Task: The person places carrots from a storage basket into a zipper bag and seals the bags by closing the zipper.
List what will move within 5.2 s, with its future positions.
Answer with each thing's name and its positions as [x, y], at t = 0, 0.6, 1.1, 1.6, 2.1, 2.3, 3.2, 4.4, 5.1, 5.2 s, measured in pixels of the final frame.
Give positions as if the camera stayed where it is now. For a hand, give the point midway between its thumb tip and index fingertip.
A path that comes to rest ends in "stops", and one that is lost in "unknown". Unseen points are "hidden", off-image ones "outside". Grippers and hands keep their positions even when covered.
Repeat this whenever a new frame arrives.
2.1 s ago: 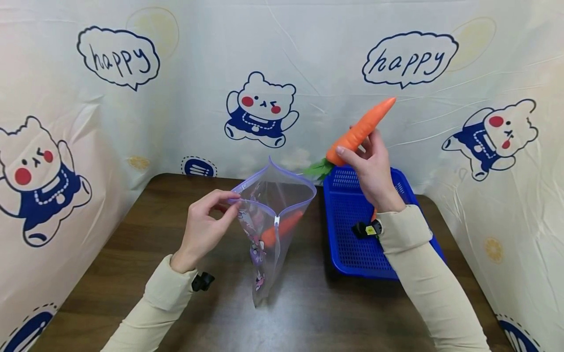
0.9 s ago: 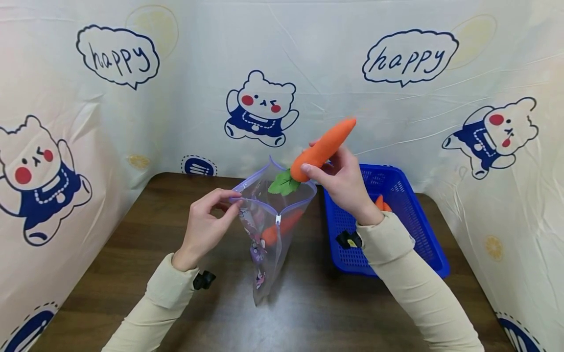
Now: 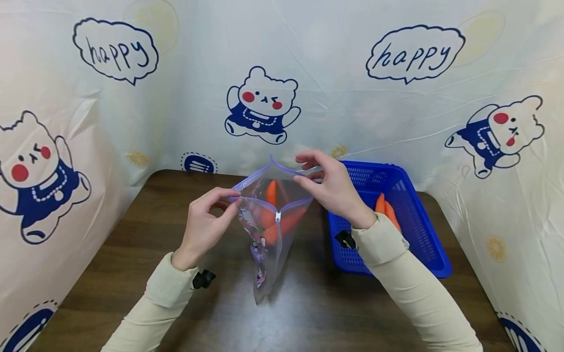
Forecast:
right hand: [287, 169] [326, 152] [367, 137] [380, 144] [381, 150] [380, 157] [380, 177] [366, 203] [363, 211] [362, 211]

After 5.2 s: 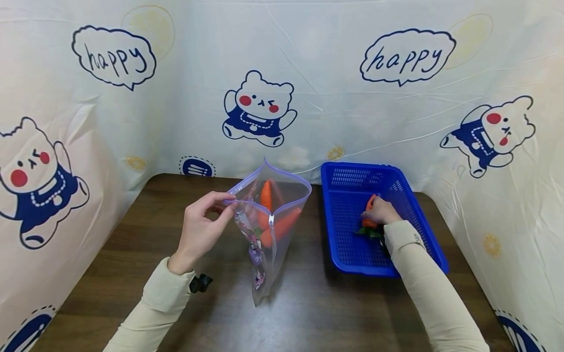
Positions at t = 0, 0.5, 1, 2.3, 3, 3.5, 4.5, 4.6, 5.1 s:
orange carrot with green leaves: [369, 211] [364, 212] [360, 213] [359, 213] [360, 213] [360, 207] [364, 187] [364, 185] [364, 180]
right hand: [360, 212] [357, 212] [352, 213] [350, 217] [351, 216] [352, 207] [356, 187] [356, 186] [354, 182]

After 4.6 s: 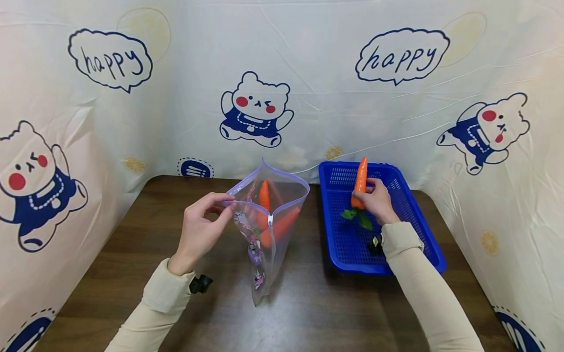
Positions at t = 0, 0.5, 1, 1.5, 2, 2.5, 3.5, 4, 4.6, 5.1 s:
orange carrot with green leaves: [360, 184] [361, 179] [362, 173] [363, 169] [363, 163] [365, 158] [359, 148] [347, 147] [312, 158] [291, 169]
right hand: [353, 185] [352, 181] [351, 176] [350, 171] [349, 164] [349, 156] [340, 144] [328, 143] [295, 157] [278, 171]

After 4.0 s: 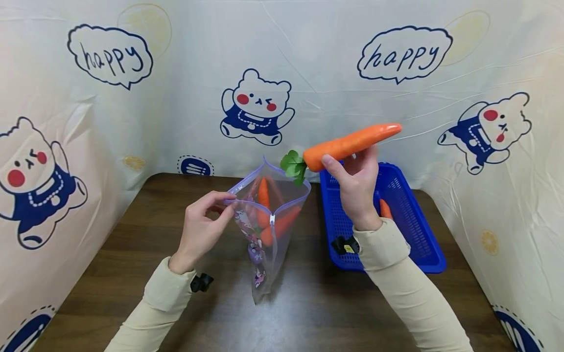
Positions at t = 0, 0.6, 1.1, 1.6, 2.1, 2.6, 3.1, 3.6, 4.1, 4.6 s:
orange carrot with green leaves: [350, 146] [314, 156] [292, 167] [284, 183] [272, 232] stops
right hand: [330, 142] [297, 156] [279, 169] [269, 183] [282, 171] [308, 166] [345, 151] [375, 141] [376, 154] [375, 176]

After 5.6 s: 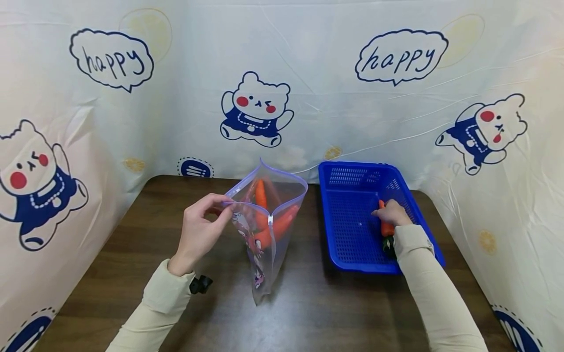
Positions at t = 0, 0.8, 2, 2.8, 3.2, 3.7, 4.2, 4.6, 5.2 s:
orange carrot with green leaves: [387, 221] [375, 219] [364, 223] [365, 215] [367, 205] [368, 196] [365, 192] [366, 188] [366, 182]
right hand: [371, 213] [365, 218] [353, 222] [355, 213] [358, 202] [359, 194] [356, 192] [357, 186] [357, 179]

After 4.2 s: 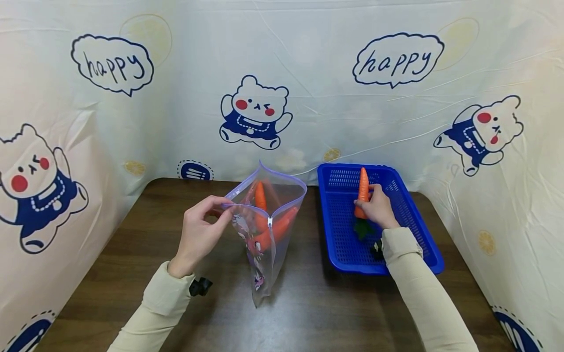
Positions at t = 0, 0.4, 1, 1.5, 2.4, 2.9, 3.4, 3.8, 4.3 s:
orange carrot with green leaves: [363, 194] [363, 189] [364, 183] [367, 177] [367, 162] [368, 154] [365, 149] [352, 149] [312, 159]
right hand: [355, 194] [356, 188] [355, 181] [359, 175] [356, 161] [356, 152] [351, 149] [337, 148] [300, 160]

